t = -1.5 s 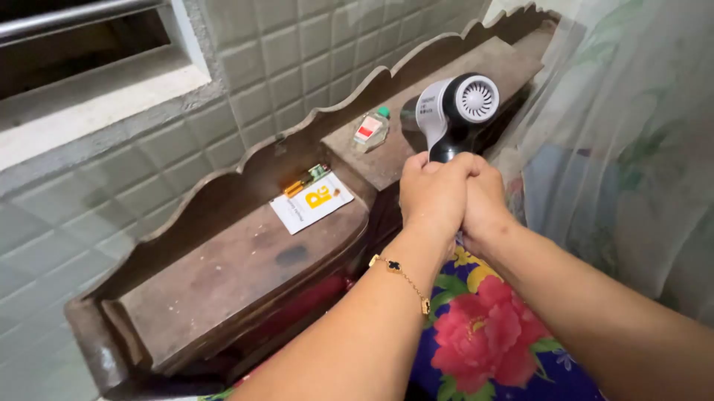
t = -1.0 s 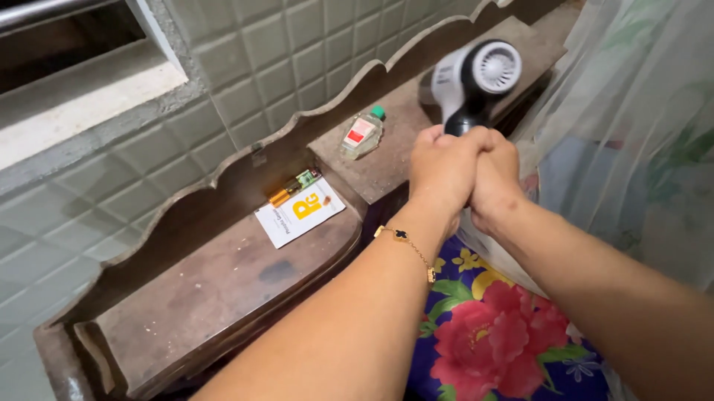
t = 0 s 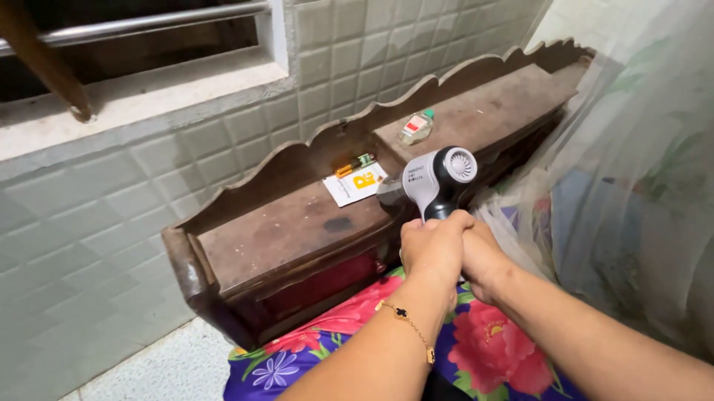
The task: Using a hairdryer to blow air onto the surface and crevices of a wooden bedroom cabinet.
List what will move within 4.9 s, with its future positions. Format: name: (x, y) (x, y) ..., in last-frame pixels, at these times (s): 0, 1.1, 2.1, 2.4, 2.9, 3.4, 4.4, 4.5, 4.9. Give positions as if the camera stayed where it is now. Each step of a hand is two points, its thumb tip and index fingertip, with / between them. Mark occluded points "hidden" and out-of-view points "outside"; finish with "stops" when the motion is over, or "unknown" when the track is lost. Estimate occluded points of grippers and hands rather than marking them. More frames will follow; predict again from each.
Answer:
white and black hairdryer: (433, 182) (385, 172) (348, 165) (285, 190) (249, 226) (255, 226) (389, 177) (388, 170) (390, 161)
left hand: (470, 220)/(427, 221) (419, 208)/(385, 211) (385, 192)/(358, 204) (325, 216)/(317, 229) (283, 260)/(269, 269) (277, 273)/(253, 291) (403, 212)/(391, 217) (400, 209)/(382, 212) (397, 194)/(387, 204)
right hand: (433, 227)/(429, 233) (387, 224)/(393, 224) (353, 209)/(356, 220) (309, 238)/(312, 243) (276, 273)/(281, 276) (303, 268)/(307, 281) (388, 222)/(386, 217) (378, 220)/(387, 214) (387, 205)/(390, 208)

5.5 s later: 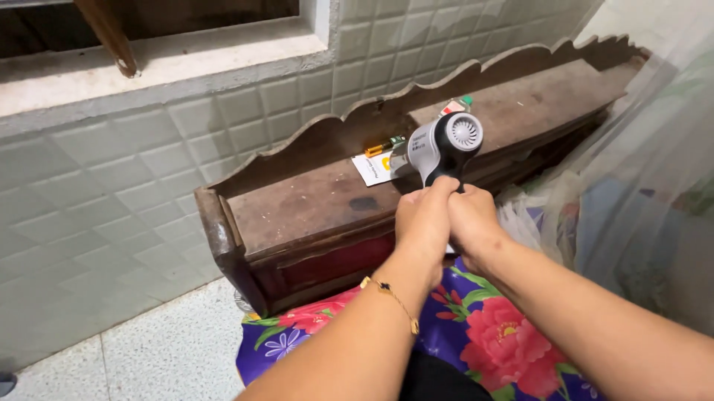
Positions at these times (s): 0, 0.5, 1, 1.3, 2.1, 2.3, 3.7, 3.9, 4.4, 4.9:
white and black hairdryer: (441, 147) (374, 156) (399, 149) (360, 161) (386, 150) (366, 165) (369, 158) (336, 175) (378, 162) (406, 158)
left hand: (453, 180)/(458, 197) (392, 191)/(388, 199) (411, 183)/(420, 198) (389, 192)/(365, 208) (408, 180)/(407, 194) (409, 190)/(395, 203) (395, 197)/(375, 190) (377, 206)/(355, 203) (406, 200)/(402, 206) (432, 195)/(426, 205)
right hand: (435, 193)/(434, 198) (375, 209)/(378, 212) (396, 194)/(396, 198) (379, 208)/(380, 209) (396, 199)/(392, 199) (395, 218)/(388, 210) (378, 208)/(378, 209) (361, 226)/(360, 225) (385, 209)/(385, 217) (407, 205)/(407, 210)

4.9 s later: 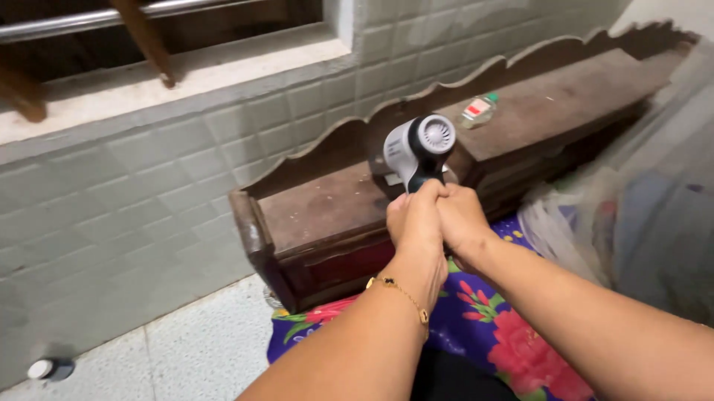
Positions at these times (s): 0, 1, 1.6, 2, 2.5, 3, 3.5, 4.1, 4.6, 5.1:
white and black hairdryer: (415, 150) (370, 156) (395, 147) (364, 164) (396, 147) (486, 156) (481, 146) (484, 140) (471, 131) (468, 137)
left hand: (442, 186)/(437, 196) (397, 187)/(390, 192) (417, 183)/(408, 190) (393, 195)/(370, 207) (422, 183)/(399, 189) (505, 195)/(484, 199) (505, 184)/(505, 194) (508, 179)/(505, 189) (492, 168)/(494, 180) (486, 175)/(482, 187)
right hand: (418, 197)/(419, 203) (388, 201)/(393, 209) (397, 194)/(400, 201) (384, 206)/(386, 215) (403, 198)/(407, 205) (479, 204)/(484, 212) (485, 191)/(487, 197) (484, 188)/(484, 197) (473, 179)/(476, 184) (463, 183)/(468, 189)

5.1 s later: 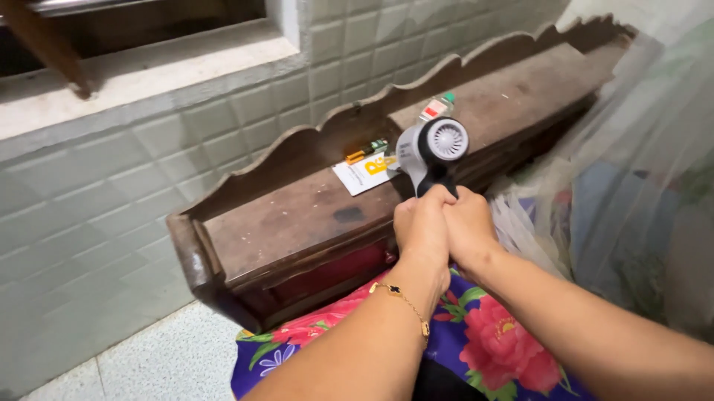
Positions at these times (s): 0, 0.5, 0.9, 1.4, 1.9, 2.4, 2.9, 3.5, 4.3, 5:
white and black hairdryer: (428, 154) (297, 184) (260, 198) (284, 200) (348, 167) (305, 180) (274, 212) (294, 178) (434, 163) (473, 129)
left hand: (448, 194)/(446, 206) (336, 221)/(312, 227) (299, 233)/(285, 239) (310, 239)/(288, 253) (372, 205)/(351, 216) (338, 209)/(316, 234) (331, 224)/(301, 269) (329, 211)/(318, 228) (453, 201)/(436, 208) (490, 171)/(450, 177)
right hand: (427, 202)/(432, 207) (323, 232)/(331, 234) (298, 240)/(301, 244) (324, 244)/(331, 246) (356, 222)/(370, 224) (331, 235)/(331, 237) (318, 233)/(308, 256) (328, 224)/(327, 232) (436, 212)/(436, 216) (451, 189)/(461, 203)

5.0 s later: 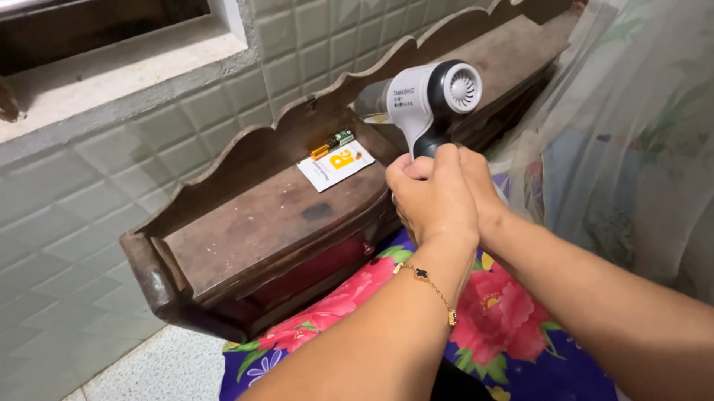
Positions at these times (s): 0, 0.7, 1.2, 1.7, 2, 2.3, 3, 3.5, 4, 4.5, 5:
white and black hairdryer: (426, 105) (423, 81) (430, 82) (430, 82) (421, 89) (448, 99) (519, 178) (440, 184) (414, 165) (388, 127) (379, 128)
left hand: (450, 147)/(410, 159) (443, 116)/(415, 132) (452, 121)/(422, 134) (451, 121)/(418, 136) (447, 127)/(413, 143) (465, 143)/(428, 152) (523, 208)/(487, 219) (464, 226)/(436, 234) (441, 202)/(418, 216) (417, 159)/(423, 172) (406, 160)/(393, 176)
right hand: (415, 171)/(427, 184) (425, 129)/(421, 142) (423, 134)/(422, 143) (428, 136)/(425, 145) (426, 141)/(422, 150) (431, 160)/(444, 163) (493, 206)/(482, 212) (445, 238)/(450, 238) (421, 223)/(431, 222) (398, 178)/(395, 181) (391, 175)/(388, 181)

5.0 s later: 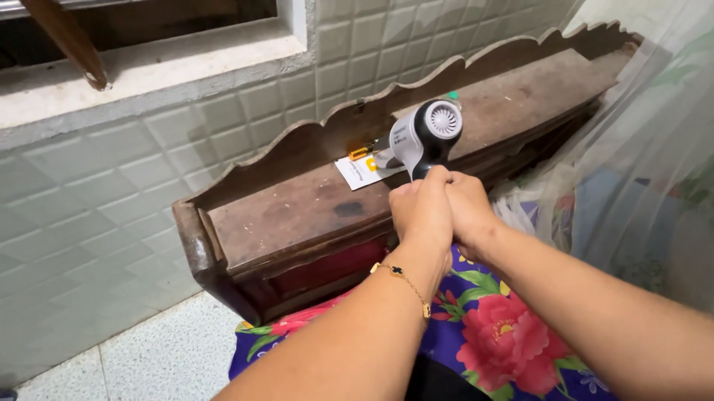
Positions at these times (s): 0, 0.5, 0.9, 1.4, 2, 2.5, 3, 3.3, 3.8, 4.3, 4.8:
white and black hairdryer: (422, 136) (414, 128) (393, 140) (392, 132) (393, 145) (421, 142) (399, 136) (415, 134) (424, 147) (422, 137) (422, 160)
left hand: (442, 170)/(426, 184) (434, 161)/(416, 172) (417, 172)/(397, 188) (414, 164)/(396, 181) (419, 174)/(394, 195) (441, 176)/(421, 189) (419, 170)/(395, 187) (432, 166)/(411, 184) (438, 183)/(428, 198) (437, 168)/(423, 182) (437, 195)/(420, 203)
right hand: (424, 183)/(419, 189) (416, 171)/(412, 177) (400, 189)/(397, 195) (396, 179)/(396, 187) (401, 193)/(402, 199) (421, 188)/(422, 193) (402, 190)/(407, 193) (415, 181)/(421, 187) (421, 199)/(431, 204) (418, 183)/(423, 191) (417, 209)/(424, 215)

